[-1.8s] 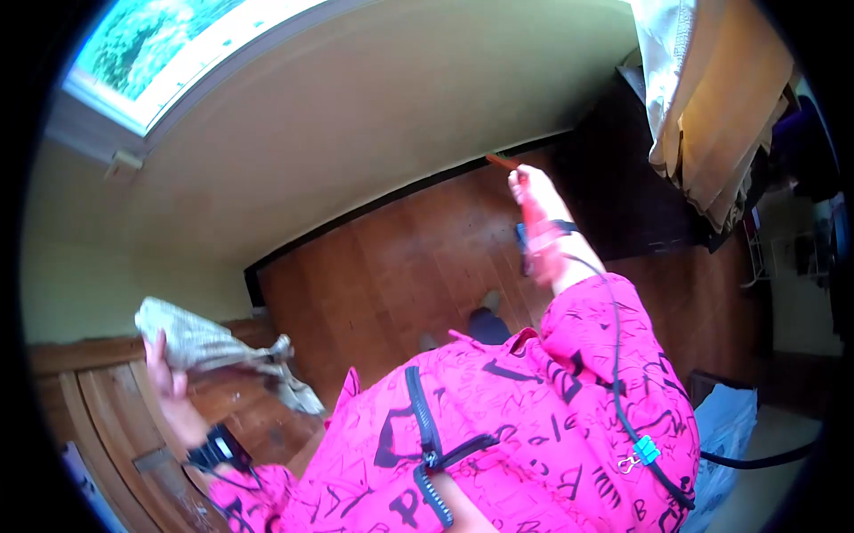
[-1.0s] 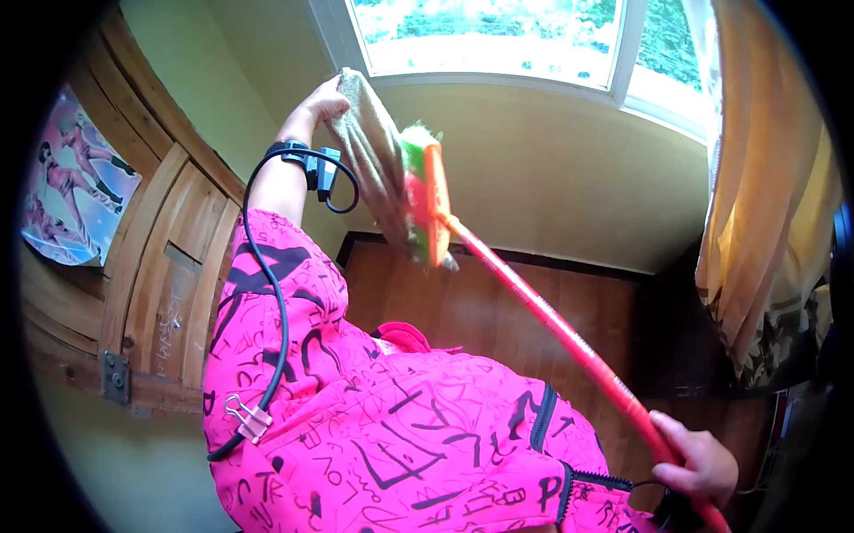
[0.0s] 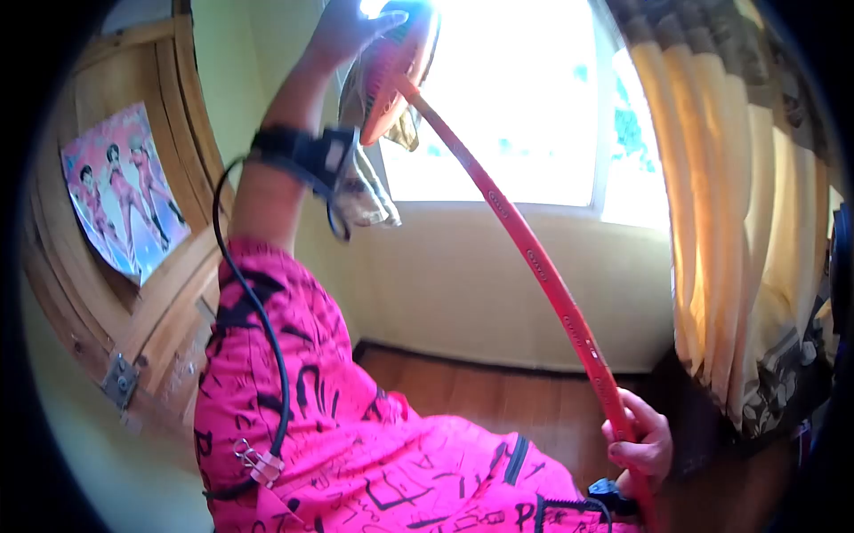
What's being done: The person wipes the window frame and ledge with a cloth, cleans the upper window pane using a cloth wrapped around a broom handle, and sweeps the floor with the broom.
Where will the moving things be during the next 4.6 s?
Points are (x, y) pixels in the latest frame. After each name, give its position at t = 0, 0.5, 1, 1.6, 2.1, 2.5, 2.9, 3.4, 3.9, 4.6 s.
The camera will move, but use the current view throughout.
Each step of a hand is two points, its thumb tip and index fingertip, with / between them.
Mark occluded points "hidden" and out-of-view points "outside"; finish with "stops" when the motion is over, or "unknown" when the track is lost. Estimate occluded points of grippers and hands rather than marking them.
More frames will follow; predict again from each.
beige striped cloth: (371, 107) outside outside outside outside outside outside outside outside outside
red-handled broom: (567, 313) (589, 75) outside outside outside outside outside outside (352, 15) outside
left hand: (384, 9)/outside (543, 291)/(542, 266) (424, 170)/(460, 174) (366, 126)/(409, 138) (293, 168)/(314, 170) (295, 135)/(310, 128) (335, 60)/(345, 65) (316, 66)/(314, 59) (359, 124)/(372, 134) (417, 17)/(420, 27)
right hand: (614, 452)/(614, 391) (609, 114)/(589, 88) outside outside outside outside (340, 24)/(339, 25) outside (357, 75)/(362, 75) outside

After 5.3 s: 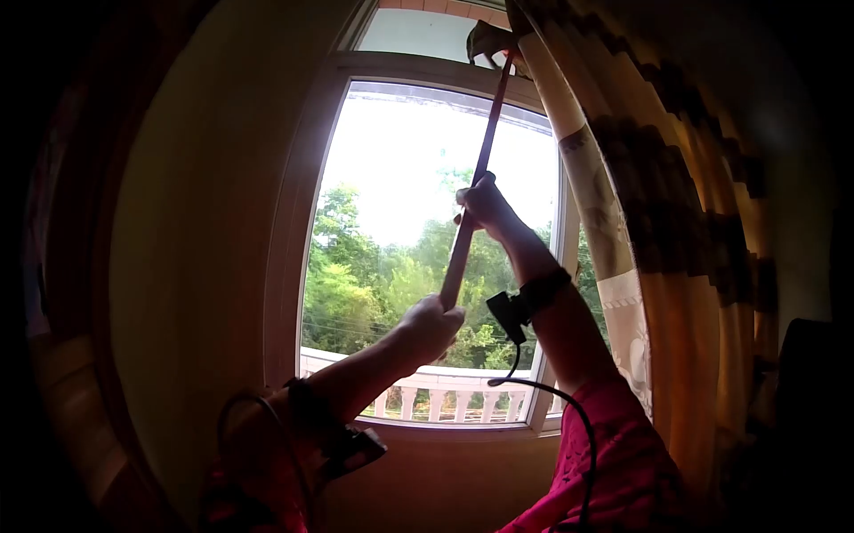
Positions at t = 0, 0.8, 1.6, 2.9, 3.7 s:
beige striped cloth: (491, 43) (407, 8) (423, 35) (511, 133) (392, 93)
red-handled broom: (486, 153) (335, 96) (354, 146) (492, 305) (396, 279)
left hand: (461, 311)/(454, 316) (240, 258)/(234, 271) (244, 307)/(243, 317) (378, 503)/(373, 497) (351, 528)/(348, 520)
right hand: (454, 192)/(474, 184) (287, 137)/(295, 133) (343, 159)/(340, 167) (503, 276)/(503, 284) (382, 290)/(397, 285)

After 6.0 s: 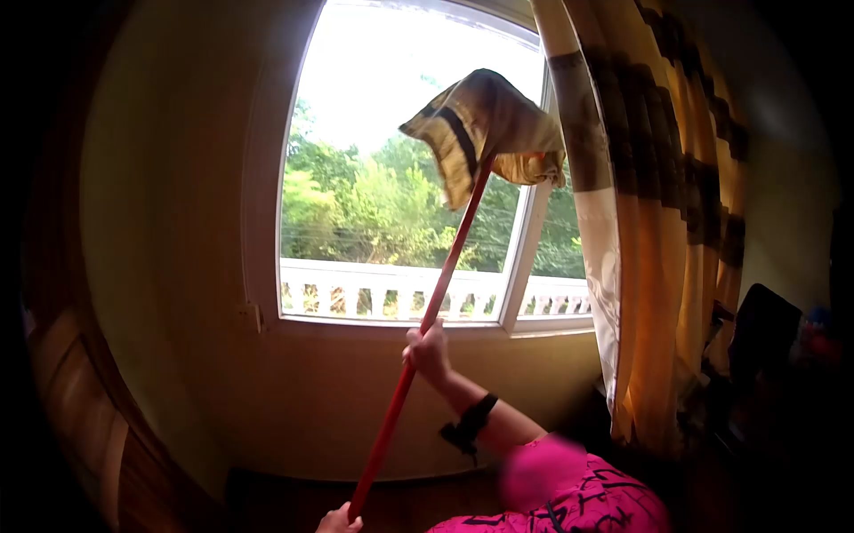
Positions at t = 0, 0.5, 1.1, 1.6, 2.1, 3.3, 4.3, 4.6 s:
beige striped cloth: (483, 131) (487, 143) (322, 7) outside outside (390, 18) (523, 183) (504, 261)
red-handled broom: (438, 296) (411, 317) (305, 180) (330, 154) (353, 187) (325, 165) (479, 341) (469, 399)
left hand: (361, 518)/(358, 507) (341, 531)/(334, 523) (320, 464)/(310, 466) (281, 480)/(270, 474) (293, 451)/(283, 461) (321, 432)/(311, 437) (409, 523)/(400, 524) outside
right hand: (413, 329)/(424, 321) (385, 339)/(397, 334) (300, 194)/(320, 184) (345, 153)/(335, 149) (321, 212)/(341, 205) (320, 177)/(337, 168) (459, 358)/(467, 354) (437, 444)/(447, 440)

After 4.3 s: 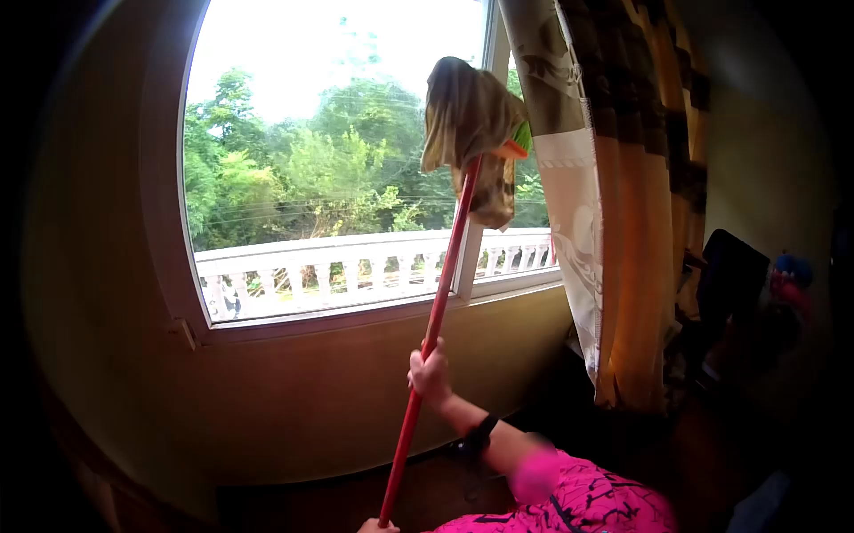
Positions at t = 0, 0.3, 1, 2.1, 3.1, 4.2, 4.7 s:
beige striped cloth: (470, 127) (453, 221) (397, 202) (471, 302) (536, 181) (540, 81) (549, 133)
red-handled broom: (435, 322) (434, 387) (364, 441) (524, 491) (563, 271) (551, 176) (543, 238)
gold and brown patterned curtain: (621, 167) (621, 167) (621, 167) (621, 167) (676, 176) (637, 259) (637, 259)
left hand: (400, 530)/(391, 532) outside outside (423, 482)/(423, 447) (686, 319)/(724, 275) (534, 327)/(526, 334) (508, 371)/(500, 376)
right hand: (414, 352)/(423, 344) (408, 449)/(418, 442) (333, 510)/(344, 514) outside (553, 324)/(555, 324) (546, 169)/(546, 181) (543, 218)/(541, 229)

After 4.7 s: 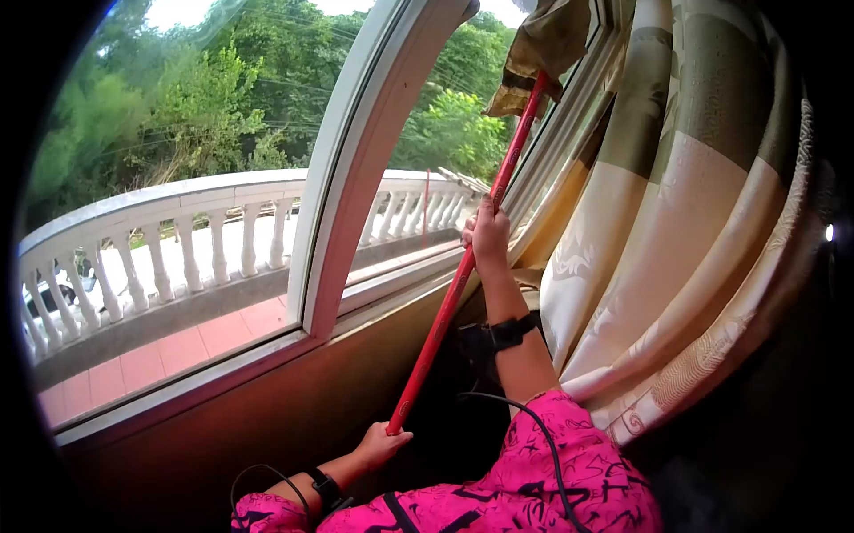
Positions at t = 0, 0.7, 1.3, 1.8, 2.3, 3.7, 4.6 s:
beige striped cloth: (544, 51) (484, 212) (518, 216) (502, 371) (697, 432) (654, 363) (625, 290)
red-handled broom: (480, 229) (397, 416) (353, 532) outside outside (626, 430) (637, 349)
left hand: (411, 435)/(401, 443) outside outside outside outside/(641, 532) (665, 339)/(663, 335) (595, 300)/(590, 285)
right hand: (487, 194)/(478, 212) (386, 465)/(387, 467) outside unknown

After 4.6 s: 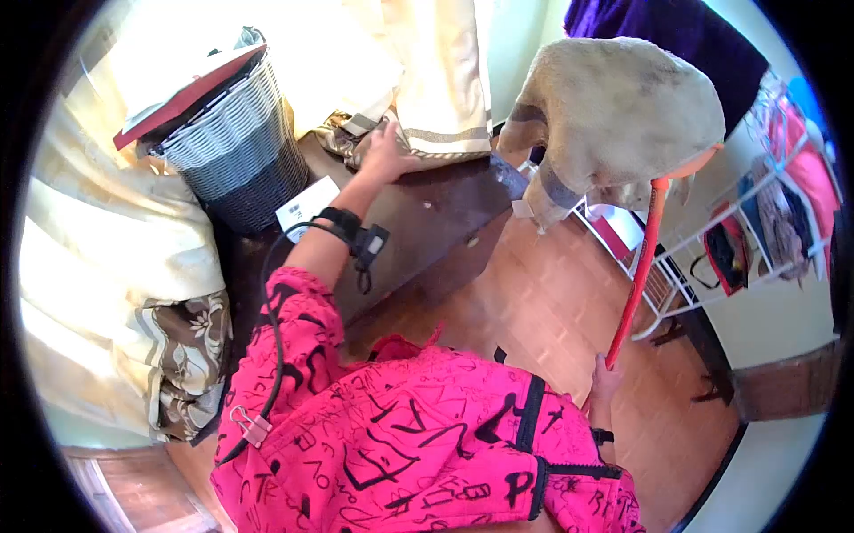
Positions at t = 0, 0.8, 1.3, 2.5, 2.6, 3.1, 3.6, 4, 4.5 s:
beige striped cloth: (614, 117) (537, 179) (281, 405) (172, 510) (159, 497) (175, 493) (174, 481) (168, 454) (185, 443)
red-handled broom: (631, 306) (570, 200) (433, 311) (202, 357) (196, 346) (192, 321) (188, 346) (177, 348) (159, 369)
left hand: (416, 160)/(393, 123) (488, 168)/(458, 155) (191, 408)/(197, 406) outside/(155, 526) (140, 513)/(145, 508) (163, 528)/(167, 524) (161, 481)/(166, 484) (171, 442)/(176, 444) (182, 424)/(190, 431)
right hand: (599, 351)/(599, 359) (592, 248)/(594, 245) (468, 251)/(471, 245) (203, 356)/(204, 353) (196, 346)/(196, 341) (201, 322)/(205, 313) (194, 348)/(199, 342) (179, 353)/(184, 348) (174, 368)/(178, 361)

